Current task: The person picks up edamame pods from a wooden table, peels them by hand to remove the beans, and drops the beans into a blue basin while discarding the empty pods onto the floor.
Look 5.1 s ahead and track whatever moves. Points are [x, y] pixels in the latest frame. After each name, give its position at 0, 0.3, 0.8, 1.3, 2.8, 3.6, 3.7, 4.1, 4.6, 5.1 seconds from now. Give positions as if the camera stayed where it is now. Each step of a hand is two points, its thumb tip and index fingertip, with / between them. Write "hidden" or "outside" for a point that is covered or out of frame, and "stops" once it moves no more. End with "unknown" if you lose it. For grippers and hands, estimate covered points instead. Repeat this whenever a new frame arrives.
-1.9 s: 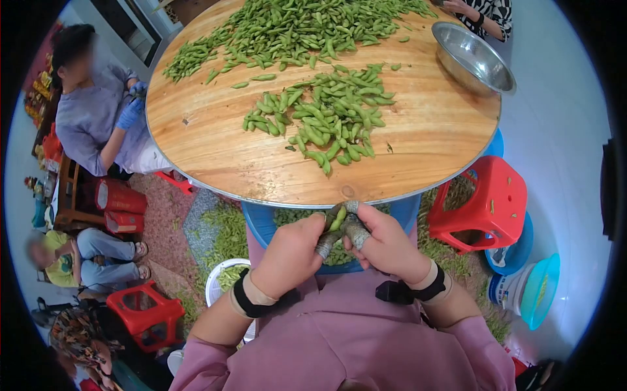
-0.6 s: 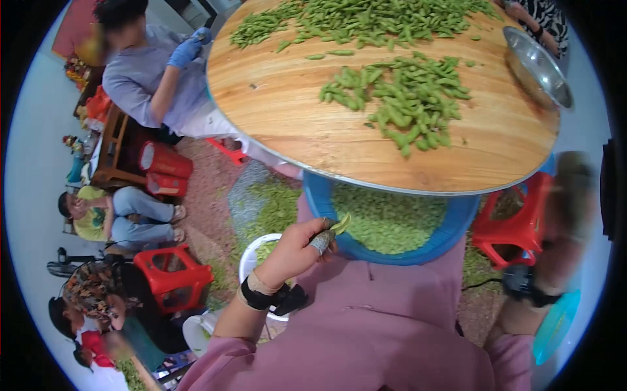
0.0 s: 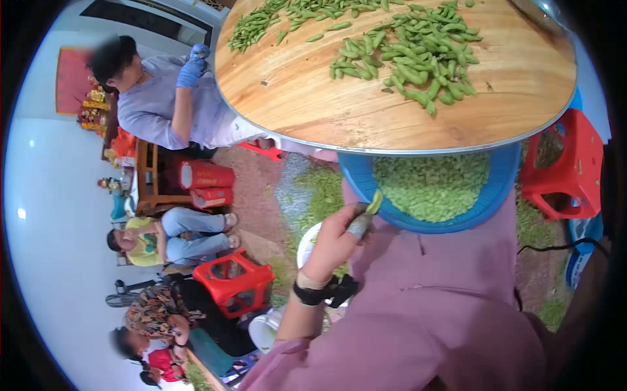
green edamame pod: [382, 202] [383, 203] [383, 206] [382, 203] [433, 166] [439, 187] [442, 185] [443, 173] hidden hidden
green edamame pod: [465, 87] [465, 87] [465, 87] [465, 87] [465, 87] [465, 87] [465, 87] [465, 87] [465, 87] [475, 96]

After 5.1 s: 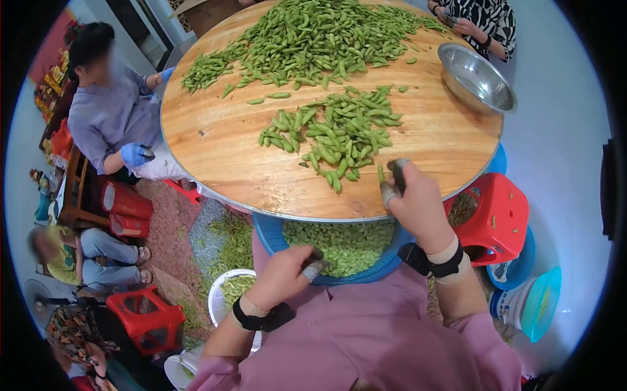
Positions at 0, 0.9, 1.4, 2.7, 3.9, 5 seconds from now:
green edamame pod: [381, 175] [354, 232] [349, 224] [348, 236] hidden hidden
green edamame pod: hidden hidden hidden hidden [356, 169] [350, 241]
left hand: [320, 265]/[318, 258] [350, 247]/[354, 240] [345, 241]/[349, 232] [339, 248]/[348, 254] [255, 273]/[251, 261] [345, 245]/[352, 249]
right hand: [389, 186]/[396, 173] [367, 235]/[362, 219] [367, 252]/[356, 220] [359, 249]/[355, 233] [361, 191]/[359, 177] [361, 244]/[355, 232]

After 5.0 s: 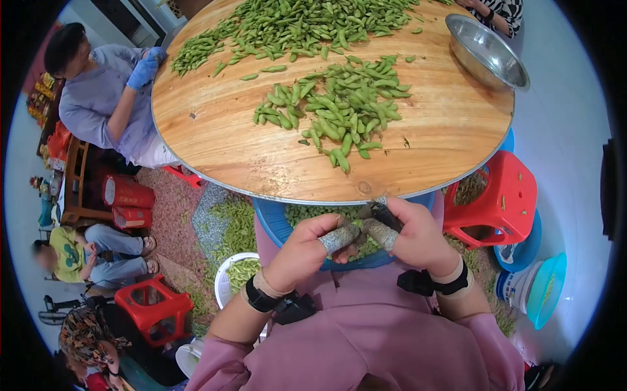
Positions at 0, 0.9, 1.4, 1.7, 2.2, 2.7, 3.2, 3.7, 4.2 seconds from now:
green edamame pod: [358, 227] [351, 219] [349, 227] [352, 233] [345, 218] [345, 221] [346, 222] [350, 226] [348, 232]
left hand: [353, 232]/[360, 236] [340, 228]/[346, 219] [340, 238]/[340, 223] [349, 242]/[352, 236] [342, 227]/[349, 224] [333, 226]/[344, 222] [340, 225]/[346, 227] [345, 237]/[336, 226] [340, 233]/[339, 228]
right hand: [371, 230]/[363, 217] [362, 233]/[353, 224] [361, 227]/[352, 219] [362, 236]/[352, 223] [371, 244]/[353, 221] [361, 239]/[342, 218] [367, 242]/[353, 222] [373, 244]/[358, 230] [370, 249]/[357, 234]

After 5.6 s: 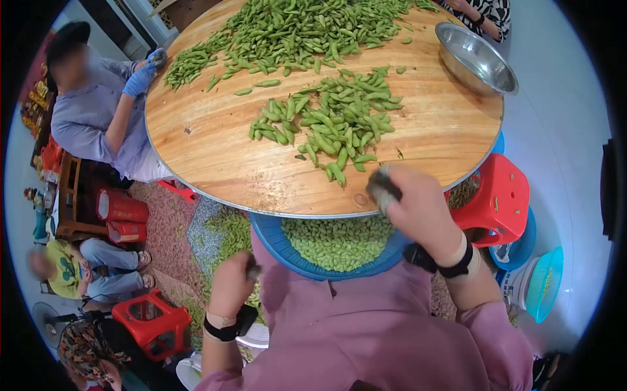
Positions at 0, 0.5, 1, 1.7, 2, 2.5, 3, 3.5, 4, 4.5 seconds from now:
green edamame pod: [364, 158] [362, 199] [339, 226] [345, 225] [342, 224] [340, 228] [341, 241] [342, 258] [348, 253] [350, 258]
left hand: [260, 266]/[257, 259] [314, 258]/[317, 246] [336, 240]/[345, 231] [344, 241]/[353, 229] [340, 240]/[350, 224] [329, 236]/[337, 230] [330, 249]/[345, 243] [337, 244]/[350, 252] [344, 258]/[351, 267] [347, 269]/[353, 269]
right hand: [377, 205]/[377, 195] [372, 207]/[375, 190] [364, 244]/[365, 226] [363, 251]/[352, 235] [365, 249]/[345, 232] [361, 243]/[341, 229] [357, 249]/[344, 230] [349, 242]/[346, 233] [354, 246]/[350, 248] [356, 257]/[361, 256]

